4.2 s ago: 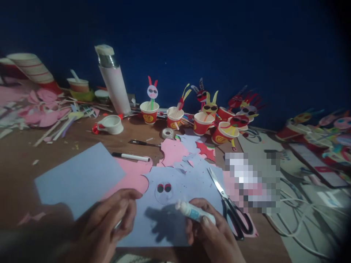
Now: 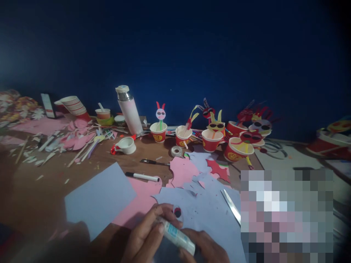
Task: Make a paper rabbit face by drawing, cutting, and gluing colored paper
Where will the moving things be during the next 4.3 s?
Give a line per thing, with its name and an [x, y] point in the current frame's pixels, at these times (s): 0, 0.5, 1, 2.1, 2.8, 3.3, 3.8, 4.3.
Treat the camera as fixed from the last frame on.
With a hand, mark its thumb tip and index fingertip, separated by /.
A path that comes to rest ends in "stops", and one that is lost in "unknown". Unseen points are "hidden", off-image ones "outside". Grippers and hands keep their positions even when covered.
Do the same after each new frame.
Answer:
white glue stick: [177, 236] hidden hidden [172, 153] [166, 146] stops
blue paper sheet with round notch: [167, 199] [167, 199] [167, 199] [167, 199] [167, 199] [168, 223] [169, 225] [161, 234]
tiny pink paper nose: hidden hidden hidden hidden [196, 205] [194, 208] [210, 191] hidden
left hand: [163, 219]/[171, 211] [159, 143]/[166, 137] [164, 149]/[169, 140] [155, 235]/[164, 233] [144, 209]/[154, 205] [166, 190]/[173, 184] [168, 189]/[171, 191] [150, 212]/[156, 215]

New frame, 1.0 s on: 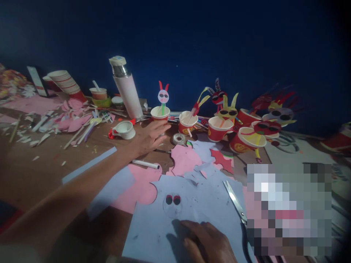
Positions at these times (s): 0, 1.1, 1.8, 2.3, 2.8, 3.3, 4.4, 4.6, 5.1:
white glue stick: hidden [173, 140] [167, 133] stops
blue paper sheet with round notch: [159, 230] [159, 230] [159, 230] [168, 213] [169, 215] [160, 227] [165, 220] [166, 222] [160, 222]
tiny pink paper nose: hidden hidden [197, 195] [194, 198] [213, 182] hidden hidden hidden hidden
left hand: [165, 136]/[171, 126] [153, 221]/[162, 220] [141, 197]/[152, 194] [165, 178]/[173, 172] [167, 178]/[171, 180] [148, 201]/[154, 205] [142, 172]/[148, 169] [139, 170]/[143, 164] [140, 164]/[143, 165]
right hand: [188, 238]/[182, 225] [206, 177]/[207, 174] [201, 196]/[198, 198] [203, 201]/[195, 198] [219, 185]/[217, 188] [215, 186]/[214, 181] [207, 193]/[203, 189] [203, 193]/[199, 188] [192, 188]/[188, 189]

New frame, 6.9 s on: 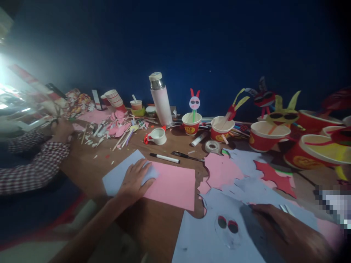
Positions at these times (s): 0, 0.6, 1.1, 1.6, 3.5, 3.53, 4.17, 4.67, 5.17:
blue paper sheet with round notch: [222, 237] [222, 237] [222, 237] [222, 237] outside outside outside outside outside
scalloped pink paper scrap: [222, 169] [222, 169] [223, 170] [205, 161] [187, 183] stops
large pink paper sheet: [167, 185] [166, 176] stops
plain blue paper sheet: [127, 173] [136, 166] stops
left hand: [152, 178]/[152, 164] [203, 167]/[205, 156] [215, 162]/[215, 148] [198, 154]/[197, 151] unknown
right hand: [257, 218]/[253, 209] [259, 212]/[251, 211] [258, 211]/[251, 212] [258, 213]/[250, 212] outside outside [282, 231]/[270, 220] [265, 216]/[263, 213] [284, 229]/[282, 225]

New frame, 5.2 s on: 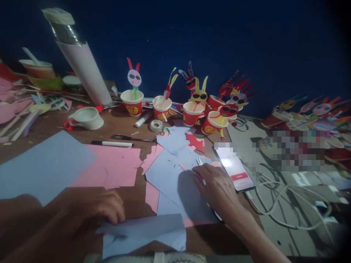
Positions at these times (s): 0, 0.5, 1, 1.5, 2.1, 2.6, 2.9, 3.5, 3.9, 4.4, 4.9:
blue paper sheet with round notch: [145, 235] [152, 206] [159, 202] [161, 209] stops
tiny pink paper nose: hidden [182, 167] [190, 164] [172, 182] [160, 209] [161, 207] [169, 186] [165, 189] stops
left hand: [108, 221]/[115, 224] [148, 181]/[144, 182] [146, 171]/[148, 158] [168, 185]/[167, 187] [158, 207]/[154, 217] [159, 205]/[156, 216] [155, 193]/[160, 193] [153, 200]/[161, 197] [155, 199]/[162, 195] stops
right hand: [196, 176]/[195, 174] [189, 168]/[185, 169] [193, 164]/[190, 170] [172, 184]/[171, 188] [164, 212]/[162, 218] [167, 207]/[167, 214] [177, 183]/[174, 188] [171, 186]/[171, 190] [171, 188]/[172, 190] stops

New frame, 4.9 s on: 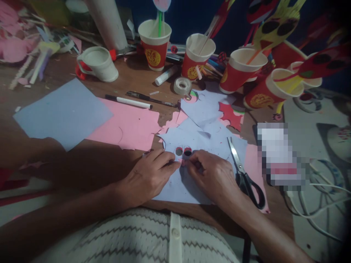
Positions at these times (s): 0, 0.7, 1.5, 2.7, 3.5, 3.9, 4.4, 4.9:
left hand: [171, 170]/[179, 165] [168, 168]/[182, 164] [168, 167]/[181, 163] [166, 166]/[180, 160] [164, 169]/[178, 161] [164, 168]/[179, 161] stops
right hand: [188, 162]/[190, 164] [188, 161]/[190, 163] [187, 161]/[191, 165] [179, 186]/[181, 175] [180, 193]/[181, 173] [181, 190]/[184, 179] [188, 191]/[187, 183] [183, 190]/[184, 185]

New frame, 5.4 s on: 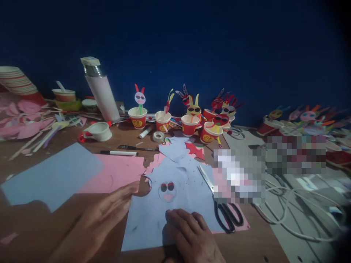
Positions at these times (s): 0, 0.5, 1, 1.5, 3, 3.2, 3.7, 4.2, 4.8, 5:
blue paper sheet with round notch: [156, 216] outside [133, 206] [168, 171] [165, 204] [164, 206] [157, 204] [162, 193] [176, 206] [176, 206]
round paper rabbit face: [167, 191] [167, 191] [167, 191] [167, 191] [171, 186] [170, 188] [171, 184] [183, 170] [179, 173] [176, 177]
tiny pink paper nose: [168, 197] [168, 197] [168, 197] [168, 197] [168, 197] [170, 193] [169, 187] [179, 175] [177, 177] [174, 182]
left hand: [126, 204]/[137, 189] outside unknown
right hand: [164, 260]/[168, 229] outside [179, 204]/[163, 200] [196, 173]/[195, 152] [183, 173]/[178, 174] [179, 177]/[175, 177] [184, 175]/[184, 181] [196, 164]/[194, 167] [190, 164]/[190, 167] [188, 166]/[188, 170]

